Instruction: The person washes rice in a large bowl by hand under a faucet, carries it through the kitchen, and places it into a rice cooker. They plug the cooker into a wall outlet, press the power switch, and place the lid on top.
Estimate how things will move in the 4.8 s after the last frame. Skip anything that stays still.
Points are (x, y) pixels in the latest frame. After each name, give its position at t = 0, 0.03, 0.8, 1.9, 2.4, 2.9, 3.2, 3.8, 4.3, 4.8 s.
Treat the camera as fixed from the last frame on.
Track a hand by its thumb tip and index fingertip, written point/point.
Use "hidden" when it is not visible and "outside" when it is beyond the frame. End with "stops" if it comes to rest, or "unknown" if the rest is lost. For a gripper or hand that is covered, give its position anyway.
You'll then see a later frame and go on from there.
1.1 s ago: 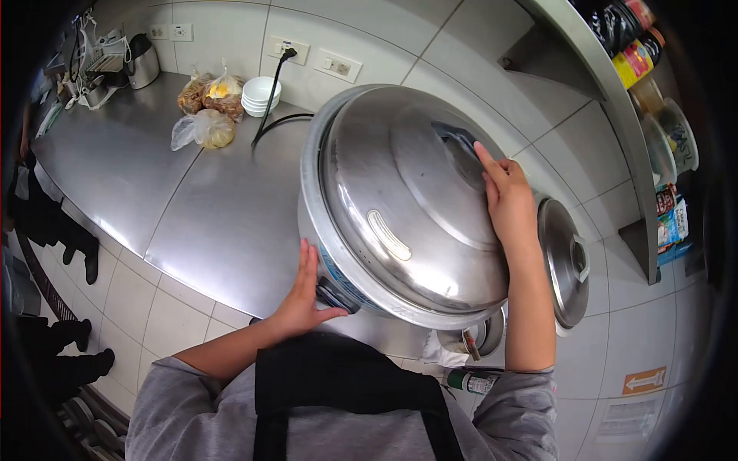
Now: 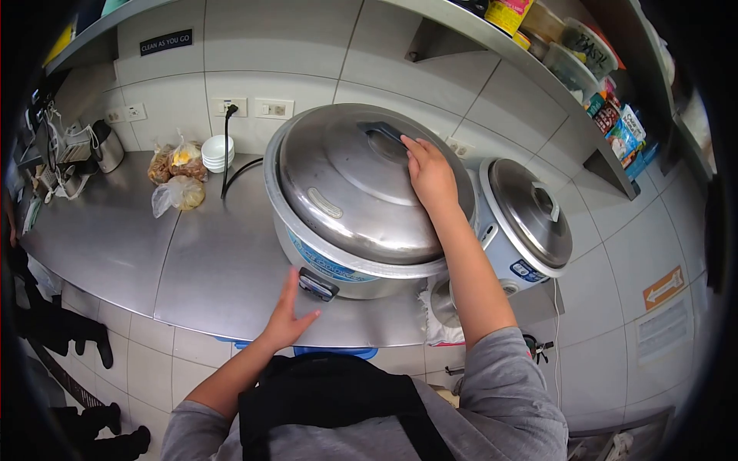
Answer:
large rice cooker with blue label: (357, 233) (357, 233) (357, 233) (367, 224) (365, 216) (358, 210) (358, 210) (358, 210) (358, 210) hidden
left hand: (318, 310)/(289, 263) (319, 314)/(294, 266) (266, 346)/(267, 334) (352, 279)/(303, 241) (334, 293)/(310, 247) (281, 439)/(267, 428) outside outside outside outside
right hand: (409, 154)/(404, 138) (410, 154)/(405, 138) (354, 374)/(351, 363) (420, 269)/(454, 229) (421, 264)/(456, 226) (410, 309)/(420, 282) (283, 435)/(271, 429) unknown

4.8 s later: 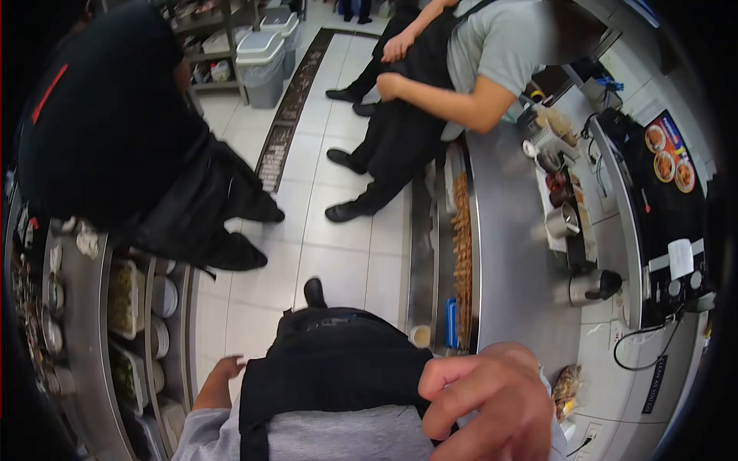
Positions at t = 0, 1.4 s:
left hand: (245, 364)/(242, 354) (267, 145)/(267, 144)
right hand: outside (364, 40)/(362, 41)

